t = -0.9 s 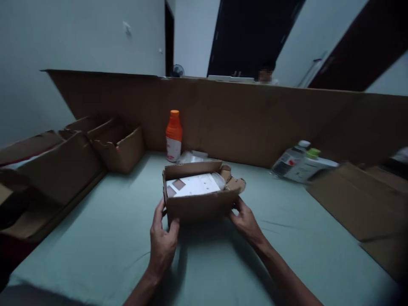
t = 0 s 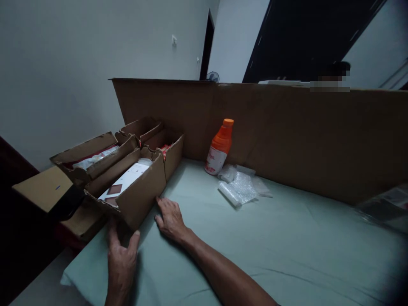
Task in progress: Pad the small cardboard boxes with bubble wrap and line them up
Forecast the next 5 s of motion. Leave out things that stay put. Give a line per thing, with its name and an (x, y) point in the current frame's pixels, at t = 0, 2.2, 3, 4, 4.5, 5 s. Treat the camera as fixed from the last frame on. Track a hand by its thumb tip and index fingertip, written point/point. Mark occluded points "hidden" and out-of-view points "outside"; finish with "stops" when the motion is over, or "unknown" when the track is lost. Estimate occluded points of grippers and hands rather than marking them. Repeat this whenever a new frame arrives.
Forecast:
small cardboard box with white carton: (127, 189) (162, 190) stops
bubble wrap strip: (239, 189) (239, 189) (239, 189) (292, 213) (359, 286) (302, 253)
left hand: (137, 230)/(118, 212) (155, 255)/(144, 239) (230, 294)/(213, 272) unknown
right hand: (156, 217)/(156, 198) outside outside/(313, 303) (322, 235)/(317, 237) outside/(323, 300) (298, 272)/(291, 255)

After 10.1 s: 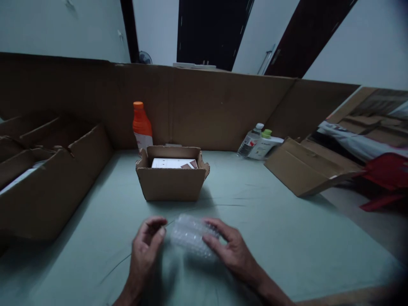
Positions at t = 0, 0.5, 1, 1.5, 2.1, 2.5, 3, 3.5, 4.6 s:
small cardboard box with white carton: (172, 174) (176, 174) (176, 176) (175, 175) (176, 175) (178, 176) (172, 174) (174, 174) (111, 155)
bubble wrap strip: (193, 235) (160, 156) (150, 162) (147, 159) (145, 153) (149, 161) (142, 161) (151, 161) hidden
left hand: (162, 225)/(159, 220) (155, 197)/(146, 182) (153, 195)/(147, 182) (152, 195)/(147, 183) (152, 196)/(148, 183) (149, 194)/(148, 183) (147, 195)/(147, 184) (150, 193)/(145, 181) (125, 193)/(113, 181)
right hand: (204, 235)/(198, 223) (166, 149)/(164, 151) (146, 160)/(147, 160) (145, 159)/(147, 158) (147, 157)/(150, 156) (144, 160)/(148, 158) (170, 151)/(168, 151) (198, 192)/(197, 177) (131, 183)/(130, 166)

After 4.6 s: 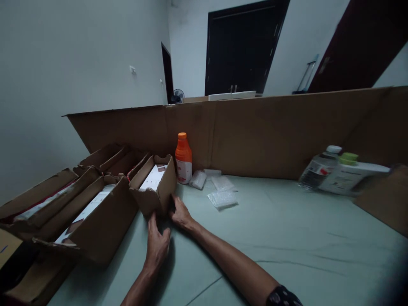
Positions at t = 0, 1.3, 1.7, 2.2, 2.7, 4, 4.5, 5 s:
small cardboard box with tissue packs: (389, 200) (389, 200) (399, 213) (361, 242) (248, 299) (199, 228) (198, 220) (211, 213)

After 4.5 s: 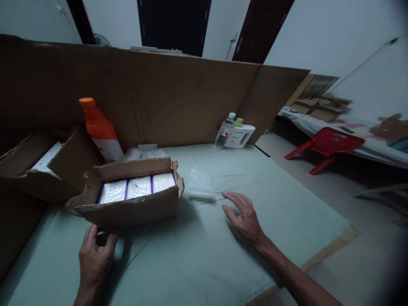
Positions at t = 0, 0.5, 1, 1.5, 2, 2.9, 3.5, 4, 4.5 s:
small cardboard box with tissue packs: (131, 196) (140, 186) (142, 183) (140, 187) stops
bubble wrap sheet: (201, 184) (201, 184) (201, 184) (186, 224) (201, 224) (188, 244) (191, 252) (173, 255) (142, 175)
left hand: (115, 227)/(109, 225) (120, 223)/(111, 212) (124, 225)/(114, 207) (117, 225)/(111, 213) (136, 268)/(132, 245) (124, 288)/(116, 268) (167, 247)/(161, 225) (144, 271)/(154, 255) (109, 176)/(118, 175)
right hand: (221, 207)/(215, 196) (173, 202)/(170, 191) (172, 205)/(171, 192) (196, 206)/(193, 202) (184, 230)/(182, 219) (208, 228)/(203, 222) (210, 228)/(206, 217) (205, 232)/(192, 218) (169, 168)/(164, 170)

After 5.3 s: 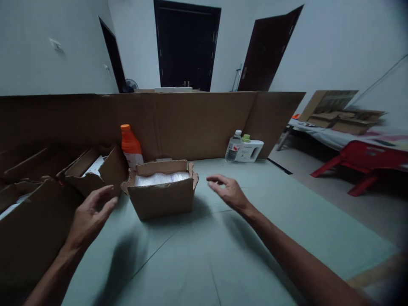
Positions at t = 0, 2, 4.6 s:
right hand: (205, 184)/(202, 179) (102, 272)/(107, 260) (112, 263)/(108, 254)

